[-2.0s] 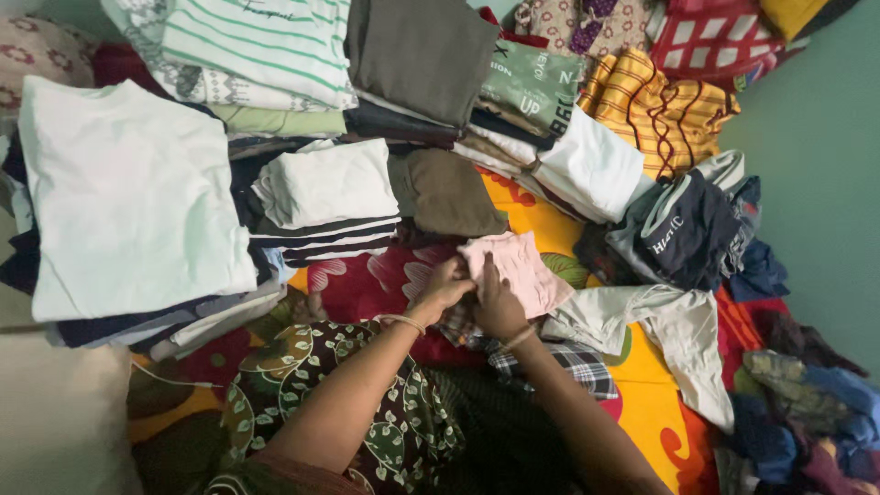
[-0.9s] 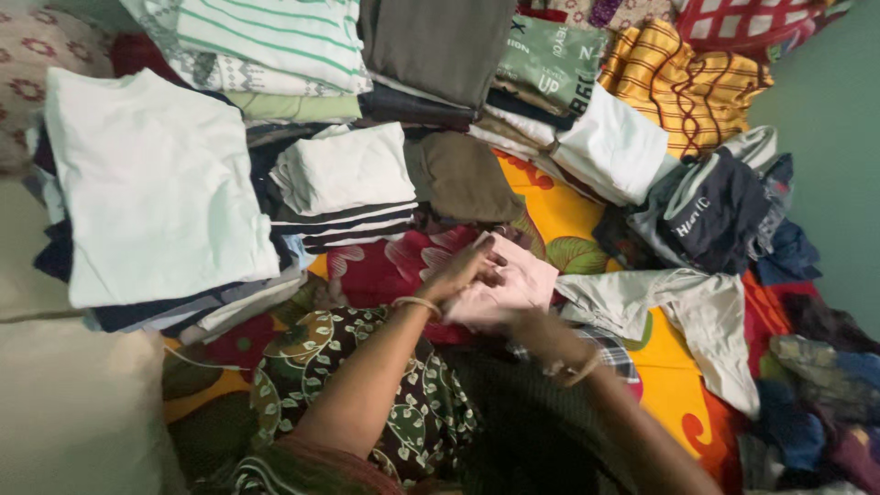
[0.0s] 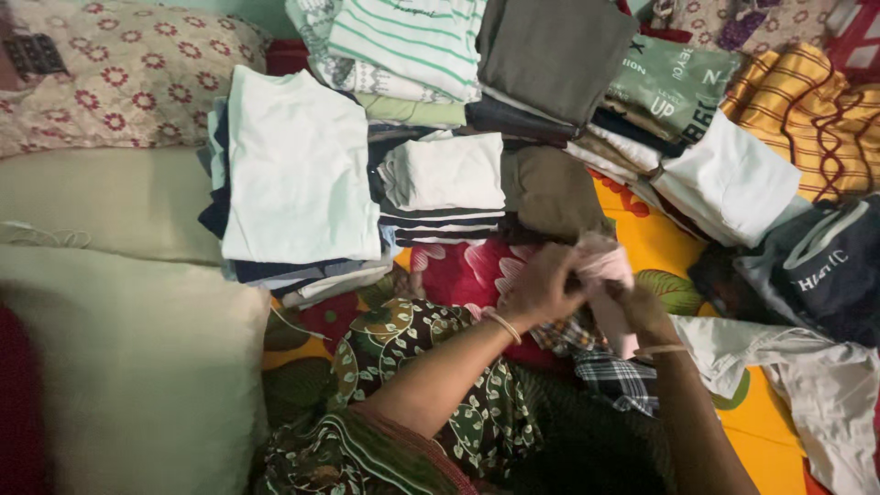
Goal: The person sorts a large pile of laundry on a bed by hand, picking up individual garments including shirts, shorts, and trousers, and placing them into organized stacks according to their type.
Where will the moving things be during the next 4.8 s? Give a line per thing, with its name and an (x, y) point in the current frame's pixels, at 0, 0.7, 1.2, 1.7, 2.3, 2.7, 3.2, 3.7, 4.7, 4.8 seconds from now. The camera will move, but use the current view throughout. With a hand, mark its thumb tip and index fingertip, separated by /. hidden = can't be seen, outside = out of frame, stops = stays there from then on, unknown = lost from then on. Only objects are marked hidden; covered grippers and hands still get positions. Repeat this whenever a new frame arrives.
pink garment: (605, 286) (444, 64) (283, 183) stops
maroon trousers: hidden (583, 277) (583, 277) (621, 270) (714, 246) outside (650, 374) (656, 373) (629, 337) (615, 355)
left hand: (591, 281)/(577, 253) (512, 243)/(511, 231) (518, 262)/(517, 253) (526, 272)/(531, 263) (594, 288)/(574, 247) (573, 340)/(574, 315) (523, 293)/(521, 285) (521, 300)/(527, 297) (491, 256)/(500, 233) (494, 263)/(508, 245)
right hand: (606, 287)/(617, 294) (422, 139)/(423, 105) (442, 190)/(440, 163) (653, 261)/(656, 245) (865, 251)/(869, 203) outside (780, 425)/(775, 396) (802, 415)/(794, 405) (766, 406)/(767, 390) (744, 405)/(746, 393)

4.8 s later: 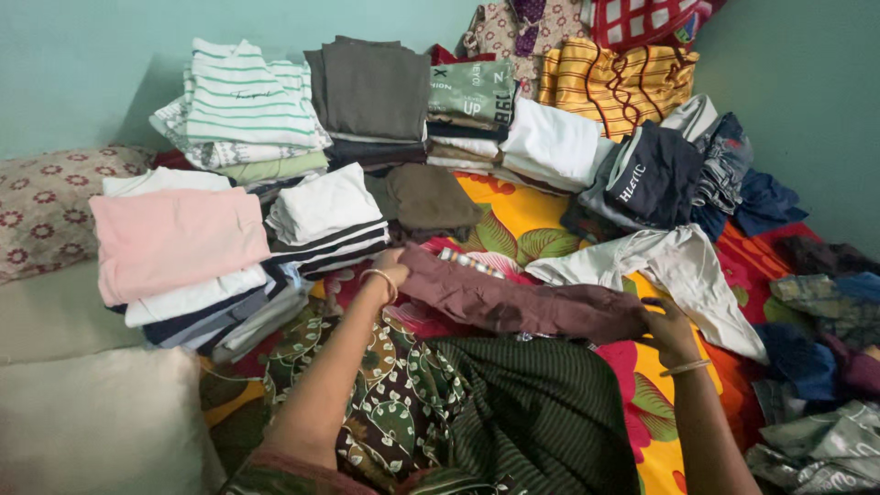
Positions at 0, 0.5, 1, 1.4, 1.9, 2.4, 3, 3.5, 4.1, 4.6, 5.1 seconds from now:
maroon trousers: (520, 302) (528, 259) (525, 259) (497, 292) (620, 261) (754, 99) (656, 139) (626, 157) stops
orange and white plaid shorts: (467, 263) (467, 263) (467, 263) (467, 263) (475, 278) (483, 267) (484, 265) (465, 260) (440, 243) (415, 236) (402, 230)
left hand: (408, 267)/(417, 250) (547, 238)/(544, 212) (509, 208)/(521, 181) (461, 248)/(462, 236) (445, 269)/(442, 267) (432, 288)/(426, 278) (445, 285)/(423, 277) (454, 285)/(439, 263) (455, 269)/(447, 240) (419, 241)/(419, 226) (409, 228)/(410, 224)
right hand: (639, 307)/(640, 297) (559, 225)/(566, 203) (551, 302)/(546, 278) (515, 352)/(496, 300) (682, 239)/(667, 240) (691, 143)/(705, 129) (633, 161)/(654, 141) (501, 244)/(493, 228) (485, 247)/(476, 228) (459, 230)/(461, 229) (439, 227)/(443, 208)

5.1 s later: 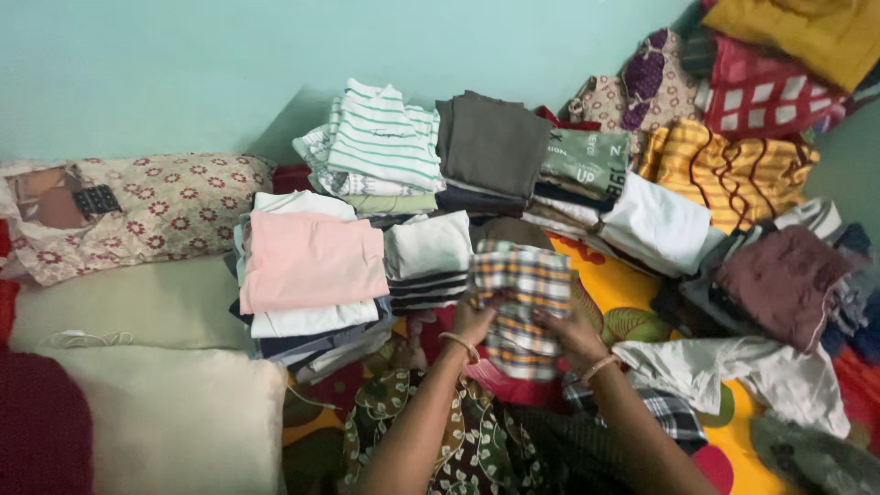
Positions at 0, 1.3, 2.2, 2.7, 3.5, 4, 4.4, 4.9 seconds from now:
orange and white plaid shorts: (521, 305) (372, 153) stops
black and white plaid shorts: (646, 410) (594, 395) (611, 335) (566, 323) (608, 433) (564, 386) (554, 134) (381, 124)
left hand: (503, 294)/(499, 288) (526, 338)/(525, 328) (537, 336)/(526, 312) (544, 347)/(555, 329) (571, 424)/(591, 417) (559, 365)/(556, 359) (493, 263)/(487, 254) (522, 289)/(527, 287)
right hand: (539, 303)/(543, 283) (630, 425)/(609, 382) (624, 337)/(637, 325) (588, 319)/(613, 275) outside/(653, 489) (575, 415)/(574, 356) (555, 147)/(577, 119) (383, 173)/(387, 112)

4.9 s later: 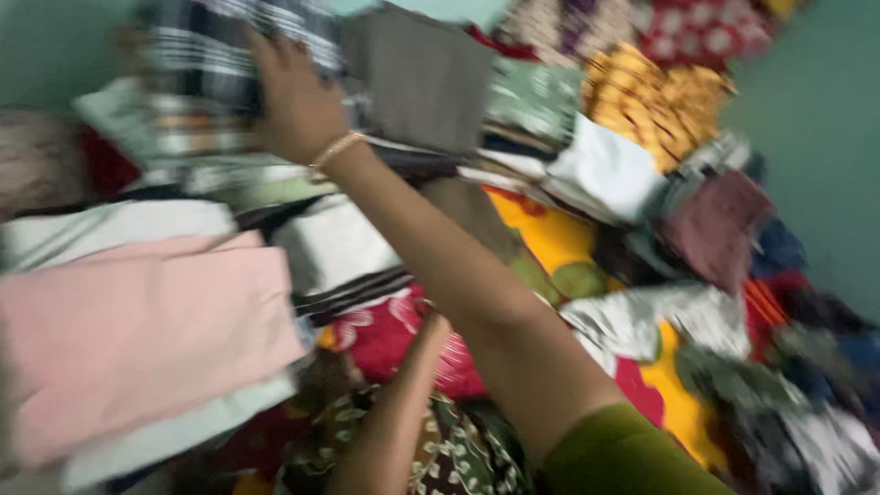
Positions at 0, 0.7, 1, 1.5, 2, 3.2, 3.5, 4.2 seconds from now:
black and white plaid shorts: (241, 52) (264, 92) stops
off-white trousers: (657, 319) (652, 318) (630, 324) (596, 321) (530, 324) (582, 337) (578, 336) (622, 324)
left hand: (466, 256)/(471, 249) (478, 288)/(478, 280) (529, 341)/(515, 290) (504, 296)/(505, 278) (455, 312)/(437, 320) (427, 337)/(414, 322) (457, 286)/(456, 289) (488, 320)/(477, 307)
right hand: (263, 132)/(247, 31) (617, 305)/(644, 321) (539, 299)/(539, 303) (675, 351)/(712, 325) (610, 274)/(600, 268) (490, 317)/(488, 296) (517, 296)/(522, 266) (712, 208)/(725, 193)

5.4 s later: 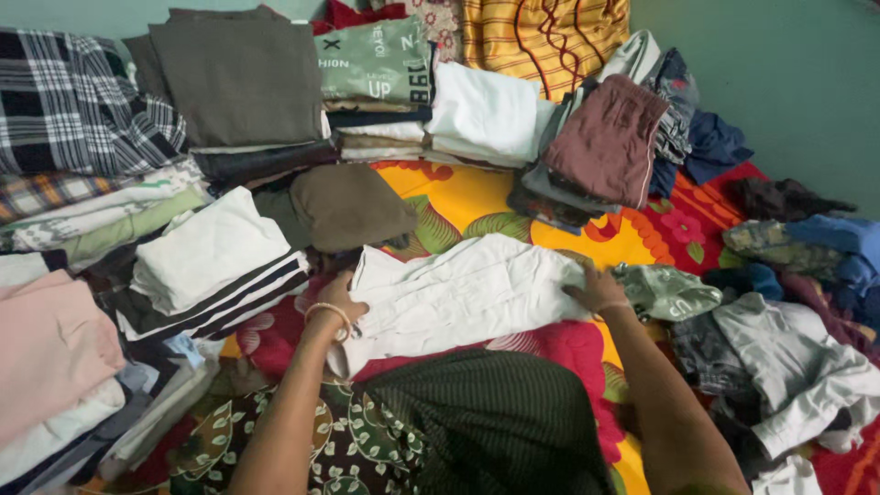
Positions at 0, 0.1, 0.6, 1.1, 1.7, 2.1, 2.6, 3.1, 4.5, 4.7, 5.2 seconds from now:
off-white trousers: (465, 296) (478, 294) (524, 291) (484, 268) (478, 274) (463, 259) outside outside (74, 122) stops
left hand: (370, 304)/(358, 270) (377, 290)/(372, 258) (525, 283)/(524, 277) (479, 313)/(479, 308) (441, 284)/(446, 274) (446, 255)/(419, 235) (298, 226)/(291, 217) (337, 224)/(337, 216) (308, 214)/(286, 200) (337, 225)/(321, 203) (366, 260)/(363, 242)
right hand: (566, 285)/(590, 255) (581, 298)/(598, 290) (622, 314)/(605, 304) (512, 342)/(483, 288) (476, 272)/(477, 231) (456, 282)/(457, 250) outside outside outside (111, 69)/outside (638, 123)/(635, 118)

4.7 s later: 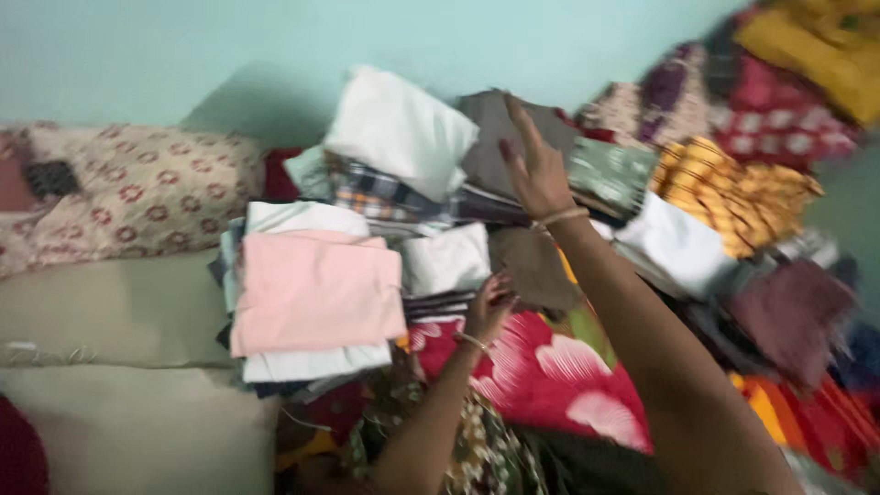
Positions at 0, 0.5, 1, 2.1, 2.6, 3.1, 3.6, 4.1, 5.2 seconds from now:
green printed trousers: outside outside outside (651, 422) (660, 421) (665, 417) (639, 411) (681, 442) (683, 447)
left hand: (511, 295)/(503, 271) (519, 336)/(517, 318) (564, 450)/(559, 397) (564, 429)/(569, 383) (566, 406)/(567, 407) (578, 382)/(571, 359) (552, 393)/(557, 371) (553, 386)/(561, 374) (557, 406)/(570, 384)
right hand: (499, 142)/(509, 95) (850, 329)/(841, 322) (765, 492)/(777, 461) (625, 448)/(620, 430) (673, 429)/(683, 428) (669, 428)/(681, 423) (660, 422)/(667, 400) outside outside

